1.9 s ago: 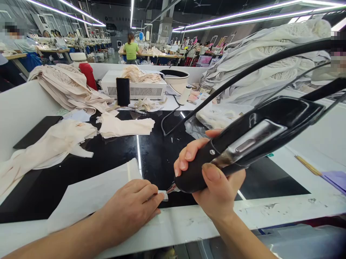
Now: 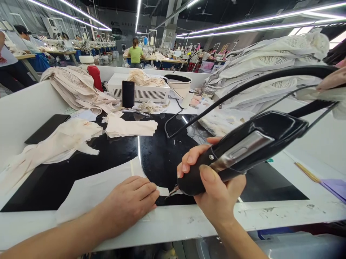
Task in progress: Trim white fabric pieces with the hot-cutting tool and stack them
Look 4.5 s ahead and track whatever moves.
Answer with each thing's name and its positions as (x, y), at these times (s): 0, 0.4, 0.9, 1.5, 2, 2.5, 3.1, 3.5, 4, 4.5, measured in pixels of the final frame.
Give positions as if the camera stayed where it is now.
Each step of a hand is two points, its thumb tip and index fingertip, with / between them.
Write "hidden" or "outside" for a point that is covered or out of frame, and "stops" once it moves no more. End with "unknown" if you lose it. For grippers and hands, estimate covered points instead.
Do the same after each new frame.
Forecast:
black hot-cutting tool: (241, 152) (238, 148) (209, 139) (225, 142) (218, 147) (229, 149) (200, 125) (192, 124) (182, 129) (181, 134)
white fabric piece: (105, 189) (107, 188) (109, 189) (108, 188) (107, 189) (106, 187) (125, 198) (123, 193) stops
left hand: (158, 200)/(159, 195) (157, 196)/(154, 198) (159, 198)/(156, 197) (158, 196)/(151, 200) (157, 197)/(150, 201) (152, 189)/(151, 194) (132, 179)/(132, 187) (145, 180)/(153, 166) (142, 181)/(146, 171) (144, 183)/(151, 169)
right hand: (198, 164)/(209, 142) (199, 157)/(210, 137) (174, 147)/(188, 132) (188, 147)/(201, 134) (182, 156)/(195, 138) (190, 155)/(203, 139) (167, 134)/(185, 132) (166, 129)/(178, 129) (159, 132)/(170, 129) (158, 137)/(165, 134)

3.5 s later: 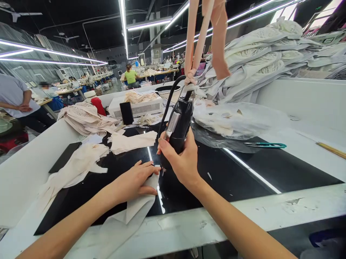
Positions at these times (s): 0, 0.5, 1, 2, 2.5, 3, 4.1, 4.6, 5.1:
black hot-cutting tool: (177, 129) (171, 135) (169, 140) (180, 138) (179, 142) (192, 152) (167, 130) (159, 132) (163, 133)
white fabric piece: (135, 209) (133, 209) (135, 210) (141, 203) (139, 198) (137, 201) (137, 212) stops
left hand: (155, 193)/(160, 176) (153, 194)/(154, 182) (155, 196)/(159, 180) (146, 199)/(148, 198) (134, 184)/(144, 186) (142, 180)/(149, 183) (140, 186)/(148, 188) stops
right hand: (157, 138)/(168, 136) (151, 142)/(161, 137) (151, 146)/(158, 143) (155, 145)/(167, 142) (154, 151)/(164, 141) (168, 164)/(175, 148) (146, 136)/(158, 128) (139, 139)/(151, 131) (143, 140)/(154, 132)

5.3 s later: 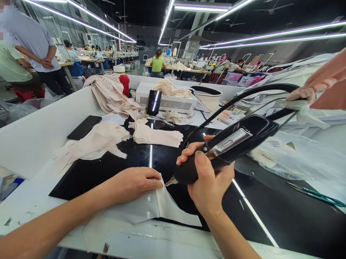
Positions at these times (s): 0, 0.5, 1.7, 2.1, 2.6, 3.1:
black hot-cutting tool: (225, 147) (241, 156) (263, 172) (279, 182) (269, 178) (265, 178)
white fabric piece: (147, 207) (151, 210) (150, 207) (135, 187) (135, 189) (135, 192)
left hand: (152, 183)/(161, 188) (155, 191)/(164, 196) (152, 193)/(160, 199) (158, 199)/(165, 207) (159, 207)/(169, 211) (160, 208)/(172, 213)
right hand: (192, 147)/(204, 141) (206, 153)/(215, 145) (218, 167)/(224, 154) (229, 180)/(236, 163) (217, 172)/(227, 160) (214, 172)/(223, 160)

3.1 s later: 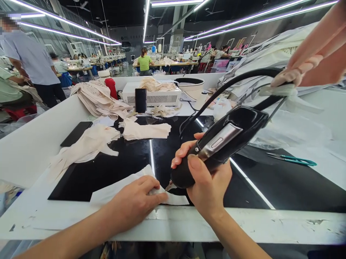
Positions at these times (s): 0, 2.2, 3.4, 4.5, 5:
black hot-cutting tool: (219, 145) (237, 117) stops
white fabric piece: (130, 184) (145, 131) stops
white fabric piece: hidden hidden (100, 140) (125, 176) (128, 185)
left hand: (155, 195)/(166, 198) (139, 125)/(137, 121) (95, 143)/(92, 139) (133, 151)/(128, 163) (145, 156)/(143, 172)
right hand: (183, 149)/(195, 139) (160, 123)/(158, 123) (145, 153)/(141, 156) (139, 160)/(143, 168) (145, 167)/(146, 173)

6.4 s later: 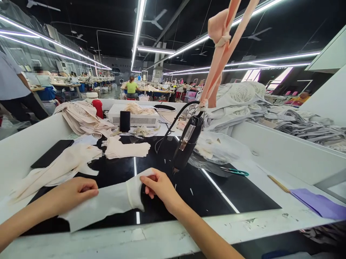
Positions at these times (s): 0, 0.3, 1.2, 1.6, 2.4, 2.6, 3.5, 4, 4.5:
black hot-cutting tool: (188, 142) (188, 142) (188, 142) (182, 141) (183, 161) (184, 162) (176, 161) (178, 161) (175, 160)
white fabric piece: (108, 201) (114, 193) (106, 189) (110, 190) (116, 190) stops
left hand: (101, 193)/(92, 201) (114, 190)/(121, 188) (125, 208)/(136, 197) (127, 214)/(139, 203) (144, 208)/(141, 214) (142, 207)/(144, 213) (144, 202)/(144, 206) (140, 204)/(146, 211) (141, 210)/(144, 212)

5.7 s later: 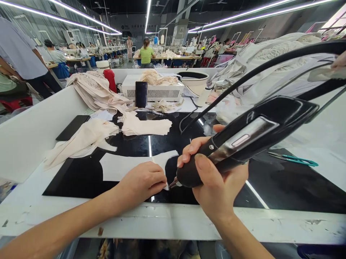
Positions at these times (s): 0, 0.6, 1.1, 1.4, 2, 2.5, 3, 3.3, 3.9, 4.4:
black hot-cutting tool: (244, 141) (243, 141) (244, 142) (243, 142) (244, 142) (243, 142) (239, 139) (239, 139) (231, 139) (254, 137)
left hand: (166, 182)/(164, 188) (167, 183)/(165, 188) (167, 181)/(165, 187) (165, 179)/(163, 186) (166, 181)/(163, 187) (164, 185)/(164, 188) (163, 185)/(166, 186) (165, 185)/(167, 186) (165, 185)/(168, 185) (161, 198)/(160, 200)
right hand: (193, 149)/(211, 137) (194, 152)/(210, 138) (196, 153)/(209, 139) (195, 152)/(209, 138) (194, 152)/(209, 144) (194, 151)/(209, 140) (190, 146)/(210, 140) (188, 146)/(211, 141) (184, 144)/(205, 140) (202, 148)/(222, 135)

